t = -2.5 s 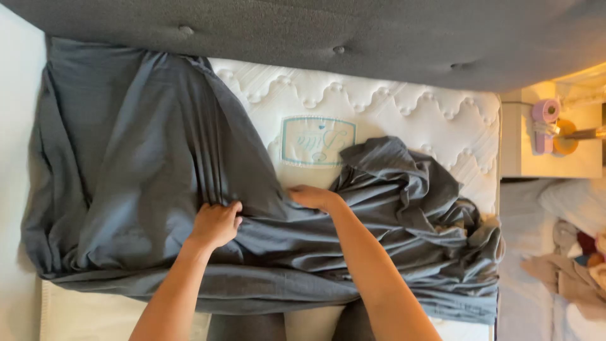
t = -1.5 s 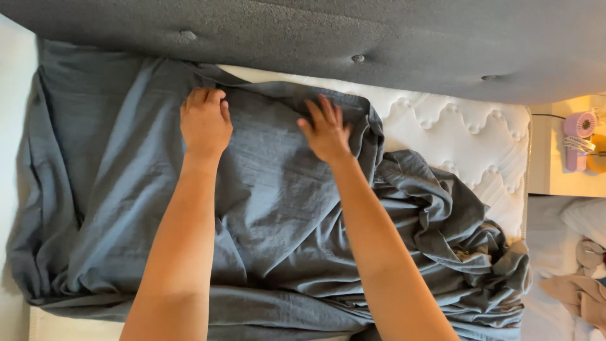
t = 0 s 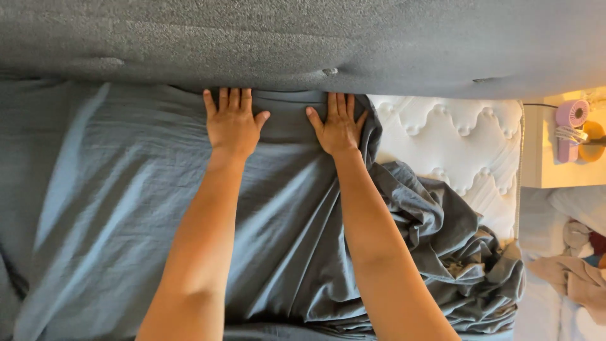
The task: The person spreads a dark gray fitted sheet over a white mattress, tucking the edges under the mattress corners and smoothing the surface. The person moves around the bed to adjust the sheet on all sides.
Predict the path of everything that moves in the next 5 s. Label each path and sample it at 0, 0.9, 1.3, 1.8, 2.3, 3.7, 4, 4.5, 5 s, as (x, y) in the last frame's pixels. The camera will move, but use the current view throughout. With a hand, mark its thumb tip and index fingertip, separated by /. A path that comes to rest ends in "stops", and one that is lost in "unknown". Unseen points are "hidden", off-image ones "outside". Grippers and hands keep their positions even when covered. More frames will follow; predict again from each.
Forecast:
dark gray fitted sheet: (265, 232) (271, 227) (272, 228) (267, 229) (273, 235) (299, 236) (312, 216) (308, 218) (312, 210)
left hand: (267, 112)/(245, 86) (265, 120)/(250, 89) (266, 116)/(241, 88) (328, 196)/(329, 169) (326, 195)/(327, 168) (391, 151)/(390, 133) (396, 160)/(394, 136) (394, 163)/(391, 138) (392, 165)/(387, 136)
right hand: (309, 110)/(331, 90) (319, 123)/(339, 100) (311, 130)/(336, 98) (374, 209)/(394, 170) (541, 196)/(580, 180) (469, 148)/(475, 148) (447, 159)/(442, 158) (449, 137)/(449, 136) (444, 113)/(454, 102)

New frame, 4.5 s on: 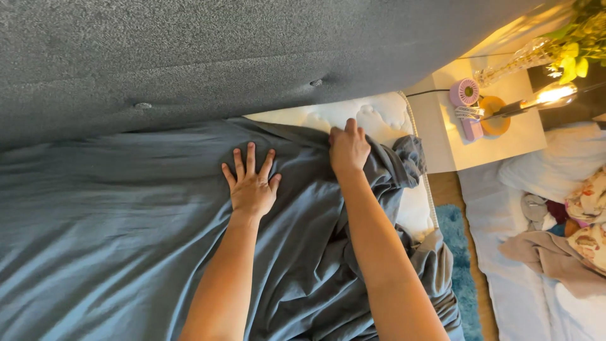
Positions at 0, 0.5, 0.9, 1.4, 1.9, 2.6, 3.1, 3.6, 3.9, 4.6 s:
dark gray fitted sheet: (194, 251) (193, 242) (193, 233) (218, 223) (236, 212) (254, 207) (253, 199) (261, 196) (256, 202) (255, 197)
left hand: (279, 176)/(272, 152) (278, 179)/(270, 151) (269, 139)/(253, 118) (290, 135)/(271, 109) (317, 139)/(329, 121) (320, 136)/(331, 117) (317, 139)/(332, 117) (315, 138)/(328, 114) (317, 140)/(329, 112) (315, 139)/(332, 111)
right hand: (331, 140)/(334, 139) (314, 118)/(325, 106) (307, 118)/(330, 102) (350, 144)/(359, 129) (375, 136)/(377, 132) (418, 113)/(407, 108) (410, 110)/(398, 91) (358, 115)/(365, 100) (349, 111)/(358, 90) (367, 116)/(383, 98)

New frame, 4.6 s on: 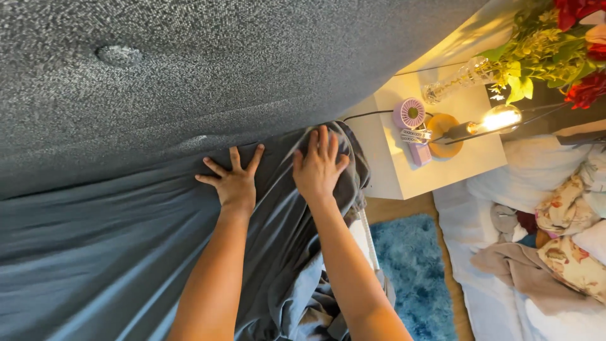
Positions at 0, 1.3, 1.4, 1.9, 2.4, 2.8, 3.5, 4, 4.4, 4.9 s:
dark gray fitted sheet: (161, 260) (128, 318) (142, 331) outside outside outside outside outside outside outside
left hand: (241, 182)/(260, 149) (187, 270)/(200, 244) (128, 321)/(130, 298) outside outside outside outside outside outside outside
right hand: (297, 154)/(314, 133) (272, 229)/(282, 189) (257, 238)/(265, 206) outside outside outside outside outside outside outside

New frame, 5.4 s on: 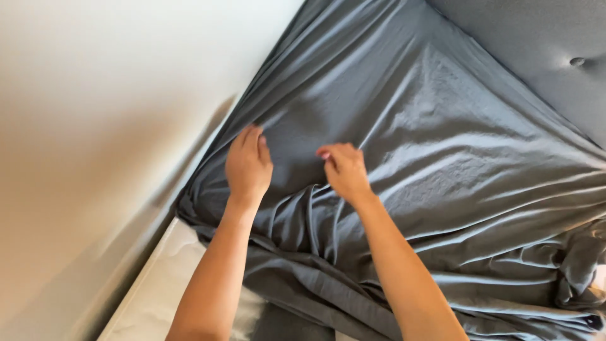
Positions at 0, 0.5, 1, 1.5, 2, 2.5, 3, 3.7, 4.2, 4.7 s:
dark gray fitted sheet: (398, 189) (396, 146) (400, 122) (408, 119) (413, 114) (428, 94) (398, 123) (406, 147) (397, 174) (384, 220)
left hand: (262, 138)/(261, 129) (291, 91)/(264, 72) (308, 2)/(311, 2) outside outside (342, 10)/outside (316, 126)/(318, 100) (320, 126)/(323, 102) (310, 143)/(313, 111) (269, 222)/(277, 175)
right hand: (329, 159)/(318, 155) (326, 102)/(331, 80) (326, 95)/(350, 47) (324, 96)/(347, 54) (335, 91)/(348, 50) (327, 85)/(349, 50) (323, 95)/(347, 53) (308, 215)/(312, 178) (295, 216)/(309, 175) (284, 263)/(309, 228)

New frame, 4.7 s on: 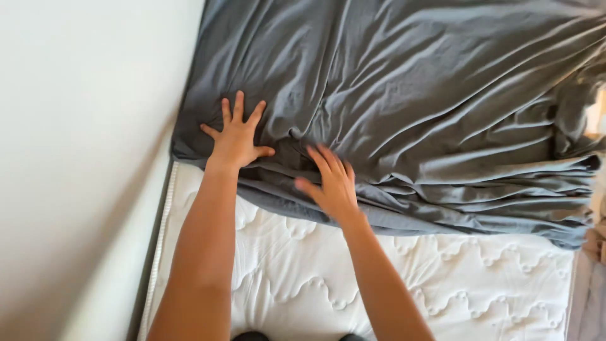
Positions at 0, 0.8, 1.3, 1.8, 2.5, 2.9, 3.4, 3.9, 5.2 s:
dark gray fitted sheet: (379, 114) (394, 158) (389, 178) (379, 178) (378, 174) (369, 189) (380, 231) (376, 217) (386, 232)
left hand: (269, 153)/(262, 104) (185, 213)/(187, 217) (210, 200)/(203, 181) (208, 177)/(173, 179) (221, 290)/(226, 294) (197, 287)/(201, 297) (264, 330)/(276, 315) outside/(254, 310) (166, 265)/(155, 243)
right hand: (295, 184)/(308, 146) (261, 284)/(261, 255) (288, 315)/(294, 301) outside (248, 326)/(240, 307) (326, 328)/(327, 326) outside/(301, 330) (328, 325)/(331, 316) outside

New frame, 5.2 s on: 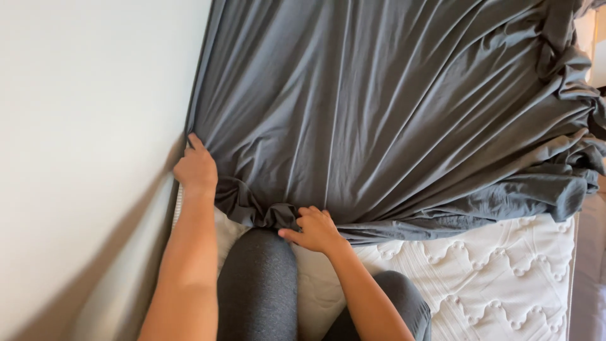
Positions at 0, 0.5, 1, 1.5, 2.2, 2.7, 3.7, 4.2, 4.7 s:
dark gray fitted sheet: (388, 109) (378, 110) (363, 109) (348, 122) (342, 128) (338, 120) (356, 95) (351, 53) (358, 49)
left hand: (199, 155)/(190, 136) (181, 160)/(181, 152) (187, 178)/(179, 158) (178, 224)/(183, 221) (178, 244)/(168, 228) (206, 212)/(184, 194) (203, 209)/(185, 191) (234, 40)/(231, 26) (221, 49)/(212, 39)
right hand: (282, 234)/(301, 234) (246, 204)/(254, 169) (222, 260)/(210, 257) (217, 278)/(207, 274) (209, 239)/(203, 230) (247, 223)/(227, 187) (279, 114)/(275, 89) (267, 107)/(268, 70) (263, 100)/(264, 68)

